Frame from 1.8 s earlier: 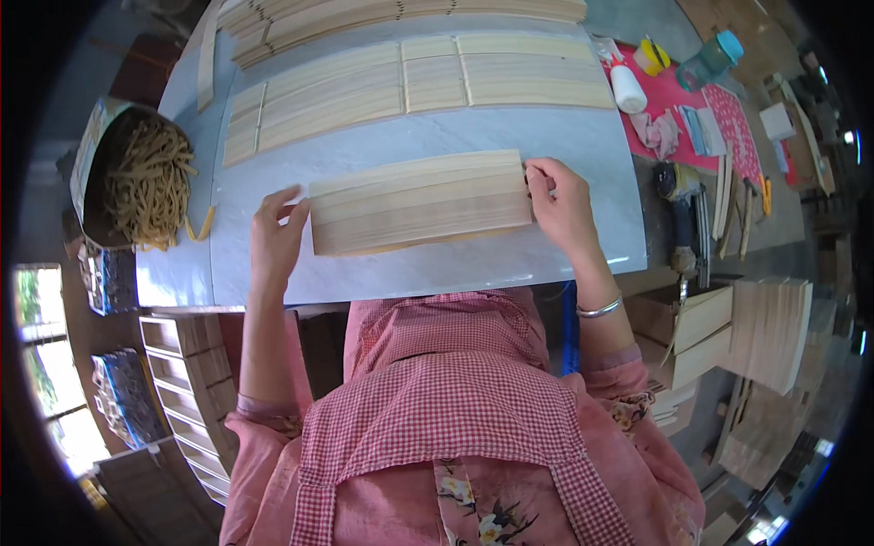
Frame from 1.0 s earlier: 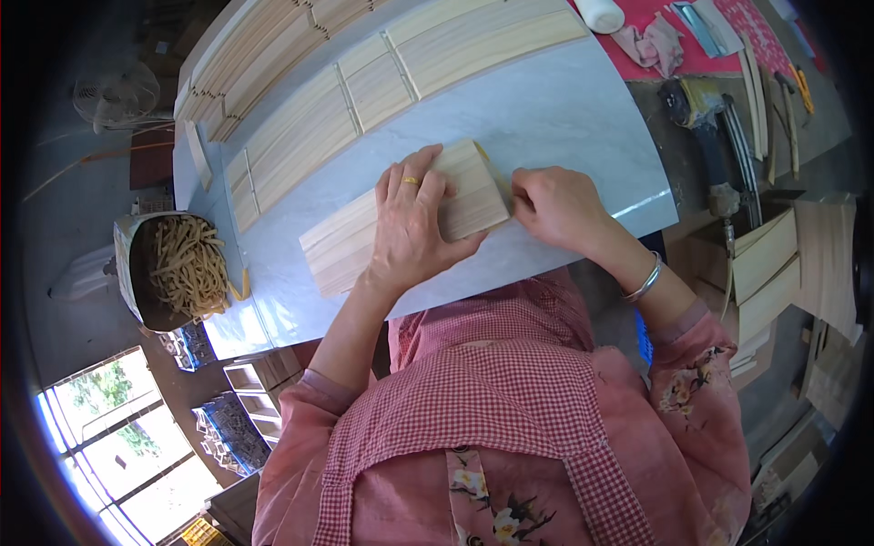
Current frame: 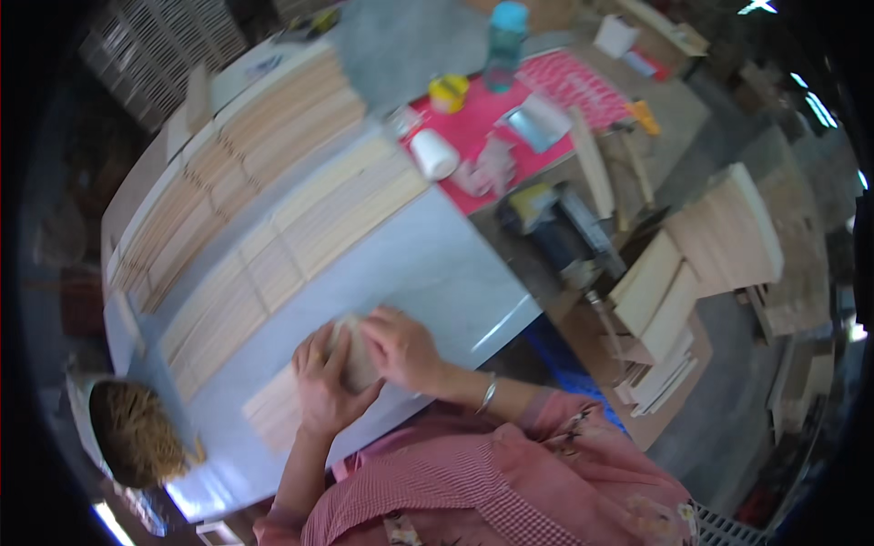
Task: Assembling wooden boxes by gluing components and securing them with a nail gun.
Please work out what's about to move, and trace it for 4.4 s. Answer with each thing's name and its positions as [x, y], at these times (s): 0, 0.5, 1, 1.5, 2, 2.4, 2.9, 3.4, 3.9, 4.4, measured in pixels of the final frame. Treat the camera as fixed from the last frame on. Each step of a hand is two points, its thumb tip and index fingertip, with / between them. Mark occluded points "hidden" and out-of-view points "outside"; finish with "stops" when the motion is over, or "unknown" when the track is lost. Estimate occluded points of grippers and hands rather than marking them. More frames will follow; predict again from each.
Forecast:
rectangular wooden box: [314, 382] [313, 381] [317, 381] [323, 385] [329, 375] [330, 376] [330, 378] [330, 380] stops
yellow pneumatic nail gun: [557, 232] [557, 232] [553, 221] [561, 198] [474, 359] [468, 363] [456, 356] [439, 343] [437, 339] [391, 307]
left hand: [379, 379]/[349, 332] [385, 371]/[349, 324] [382, 368]/[338, 317] [392, 365]/[347, 318] [388, 350]/[346, 307] unknown
right hand: [373, 340]/[368, 334] [373, 329]/[369, 319] [525, 227]/[545, 201] [564, 227]/[576, 222] [472, 385]/[477, 368] [465, 392]/[472, 377] [447, 388]/[456, 377] [434, 371]/[449, 363] [434, 372]/[449, 362] [392, 334]/[416, 334]

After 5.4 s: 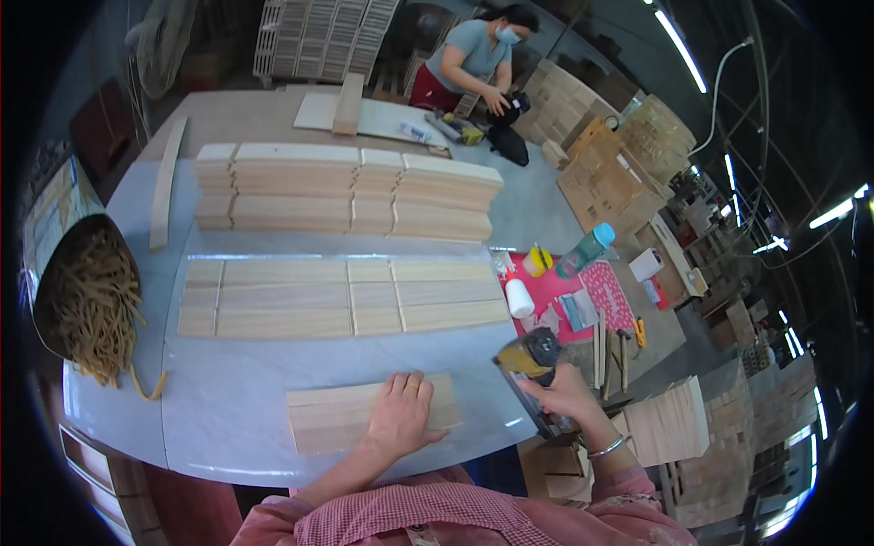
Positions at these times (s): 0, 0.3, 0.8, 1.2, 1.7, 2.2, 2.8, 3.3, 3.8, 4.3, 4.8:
yellow pneumatic nail gun: [534, 369] [575, 380] [583, 373] stops
left hand: [444, 424]/[424, 387] [442, 424]/[422, 391] [433, 428]/[414, 398] [432, 432]/[410, 402] [431, 434]/[410, 406] [429, 423]/[417, 401] [431, 421]/[417, 399] [436, 432]/[415, 401] [438, 433]/[420, 398] [436, 435]/[414, 396] [307, 454]/[291, 390]
right hand: [524, 388]/[529, 380] [572, 390]/[579, 394] [580, 381]/[588, 387] [585, 385]/[594, 388] stops

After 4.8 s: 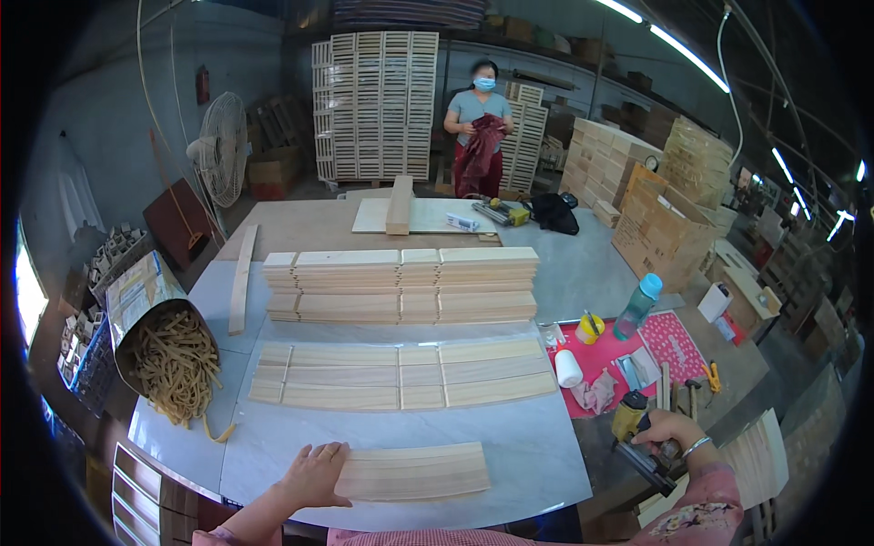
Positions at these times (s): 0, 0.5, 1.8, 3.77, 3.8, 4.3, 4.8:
rectangular wooden box: [407, 472] [426, 459] [430, 466] [408, 470] [408, 470] [401, 468] [398, 467]
yellow pneumatic nail gun: [636, 431] [629, 436] [526, 473] [454, 511] [455, 507] [436, 487] [436, 483]
left hand: [347, 502]/[340, 448] [370, 485]/[367, 438] [407, 499]/[390, 457] [402, 505]/[377, 457] stops
right hand: [635, 445]/[645, 447] [636, 454]/[639, 452] [521, 492]/[529, 483] [446, 536]/[454, 516] [445, 532]/[454, 513] [429, 515]/[439, 496] [433, 510]/[445, 489]

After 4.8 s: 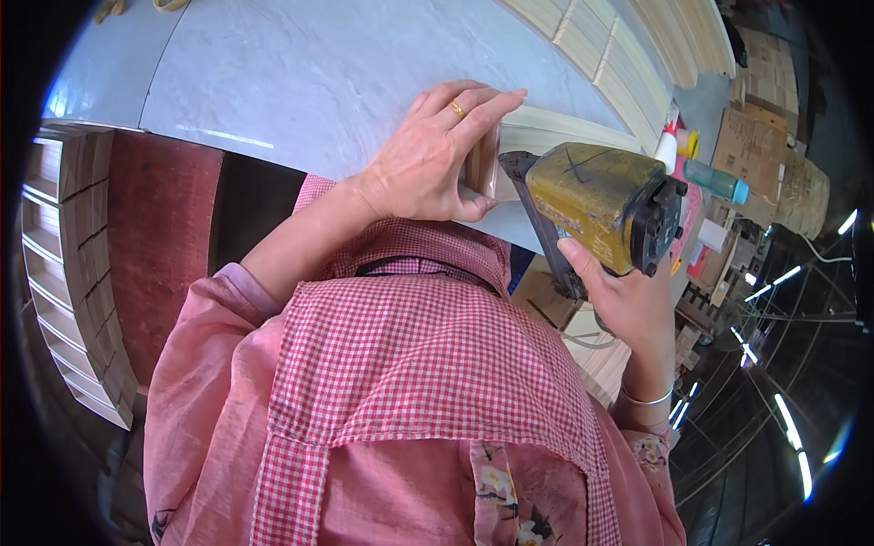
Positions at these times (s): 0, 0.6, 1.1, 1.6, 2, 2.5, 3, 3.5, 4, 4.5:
rectangular wooden box: [549, 145] [529, 148] [526, 154] [528, 152] [536, 152] [554, 156] [551, 155] [551, 156] [567, 157] [569, 156]
yellow pneumatic nail gun: [590, 210] [605, 190] [611, 162] [613, 158] [620, 125] [674, 181] [654, 170] [657, 156] [662, 235] [627, 236]
left hand: [482, 187]/[522, 95] [457, 107]/[440, 57] [495, 123]/[474, 110] [496, 126]/[471, 111] [486, 121]/[465, 96] [544, 198]/[572, 136] [542, 189]/[571, 131] [543, 192]/[572, 131] [454, 161]/[456, 55] [482, 181]/[495, 80]
right hand: [568, 247]/[591, 225] [583, 226]/[601, 196] [595, 194]/[608, 166] [596, 190]/[609, 163] [610, 165]/[623, 137] [661, 195]/[664, 199] [644, 188]/[648, 184] [647, 182]/[652, 176] [648, 249]/[661, 242] [619, 249]/[638, 247]

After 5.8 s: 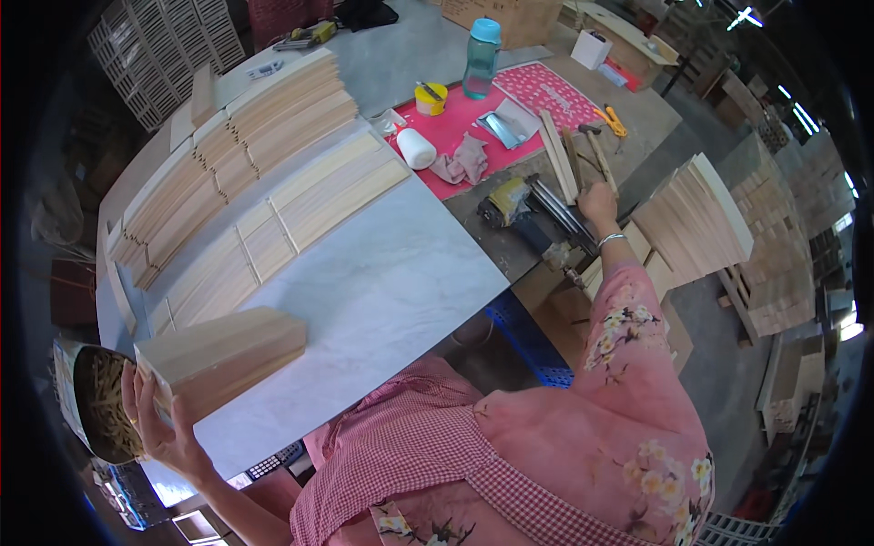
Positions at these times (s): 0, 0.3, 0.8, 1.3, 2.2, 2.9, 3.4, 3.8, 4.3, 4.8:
rectangular wooden box: [223, 359] [225, 346] [233, 333] [228, 333] [226, 327] [188, 339] [189, 350] [189, 328] [193, 323] [194, 322]
yellow-handled cutting pliers: hidden hidden hidden hidden hidden [410, 386] [288, 273] [200, 259] [199, 257] [211, 249]
left hand: [177, 399]/[153, 375] [173, 388]/[150, 362] [181, 371]/[157, 342] [175, 386]/[155, 357] [180, 384]/[160, 355] [223, 341]/[164, 310] [227, 345]/[161, 327] [228, 334]/[159, 315] [230, 331]/[164, 314] [231, 328]/[166, 313]
right hand: [584, 190]/[590, 185] [604, 188]/[608, 187] [515, 156]/[517, 153] [576, 168]/[581, 173] [590, 162]/[591, 164] [423, 417]/[425, 400] [323, 294]/[272, 257] [227, 250]/[176, 225] [215, 240]/[177, 219] [233, 230]/[210, 218]

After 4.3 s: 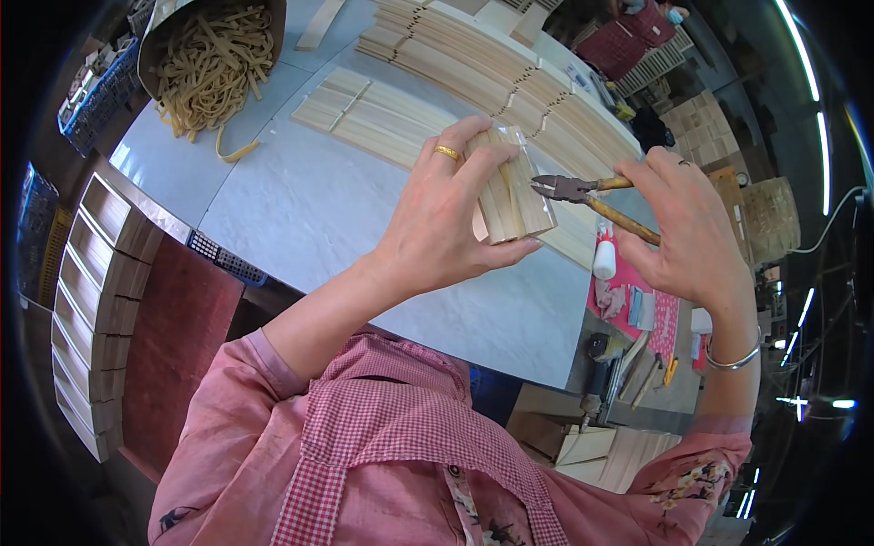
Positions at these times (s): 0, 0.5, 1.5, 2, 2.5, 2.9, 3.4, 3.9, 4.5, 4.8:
rectangular wooden box: [505, 188] [506, 189] hidden hidden [506, 187] [499, 177] [482, 189] [319, 202] [395, 240] [407, 240]
yellow-handled cutting pliers: [594, 198] [590, 199] [594, 192] [590, 200] [579, 192] [571, 235] [567, 363] hidden hidden hidden
right hand: [628, 224]/[628, 176] [630, 232]/[623, 199] [650, 220]/[634, 147] [631, 229]/[632, 196] [615, 212]/[625, 189] [614, 214]/[631, 203] [576, 372]/[586, 342] [625, 382]/[635, 386] [523, 285]/[522, 264] [487, 286]/[490, 262]

